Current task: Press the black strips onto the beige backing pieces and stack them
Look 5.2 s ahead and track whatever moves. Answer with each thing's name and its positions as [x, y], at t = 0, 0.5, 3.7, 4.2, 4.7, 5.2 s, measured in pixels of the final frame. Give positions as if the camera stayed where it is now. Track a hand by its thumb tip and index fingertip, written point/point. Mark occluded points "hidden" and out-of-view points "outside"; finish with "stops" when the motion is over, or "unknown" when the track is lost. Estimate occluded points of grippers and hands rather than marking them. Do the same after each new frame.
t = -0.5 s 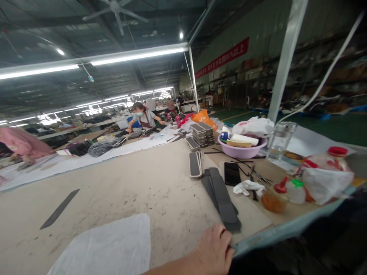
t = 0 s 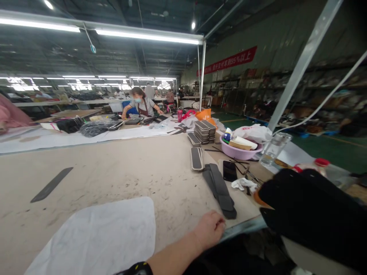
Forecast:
black strip: [52, 184] [52, 184] [44, 188] [47, 188] [58, 182] [105, 215]
left hand: [224, 228]/[226, 226] [186, 208]/[182, 200] [47, 205]/[41, 208] [43, 205]/[38, 208] [60, 193]/[56, 198] [77, 233]/[75, 243]

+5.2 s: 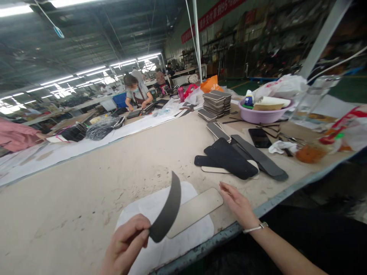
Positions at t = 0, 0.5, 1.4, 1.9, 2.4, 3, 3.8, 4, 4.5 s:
black strip: [169, 209] [196, 238] [193, 210] [197, 209] [194, 209] [195, 210] [195, 209] stops
left hand: [146, 230]/[148, 239] [163, 252]/[162, 264] [167, 218]/[162, 216] [168, 222]/[163, 217] [168, 222]/[163, 217] [167, 223]/[163, 216] [167, 238]/[173, 227] stops
right hand: [223, 193]/[219, 185] [228, 208]/[223, 212] [215, 191]/[216, 187] [216, 192]/[216, 188] [215, 191]/[215, 187] [215, 192]/[215, 186] [215, 192]/[215, 186] [215, 193]/[215, 186] [180, 241]/[173, 213]

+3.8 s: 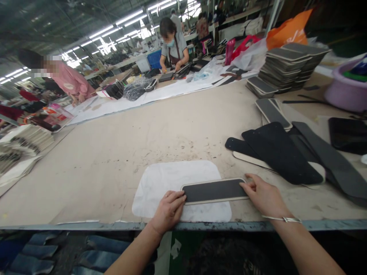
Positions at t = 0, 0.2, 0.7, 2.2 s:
left hand: [181, 204]/[188, 197] [182, 204]/[188, 198] [181, 203]/[188, 198] [200, 211]/[193, 186]
right hand: [244, 183]/[245, 176] [243, 184]/[244, 177] [194, 212]/[192, 187] [233, 202]/[234, 182]

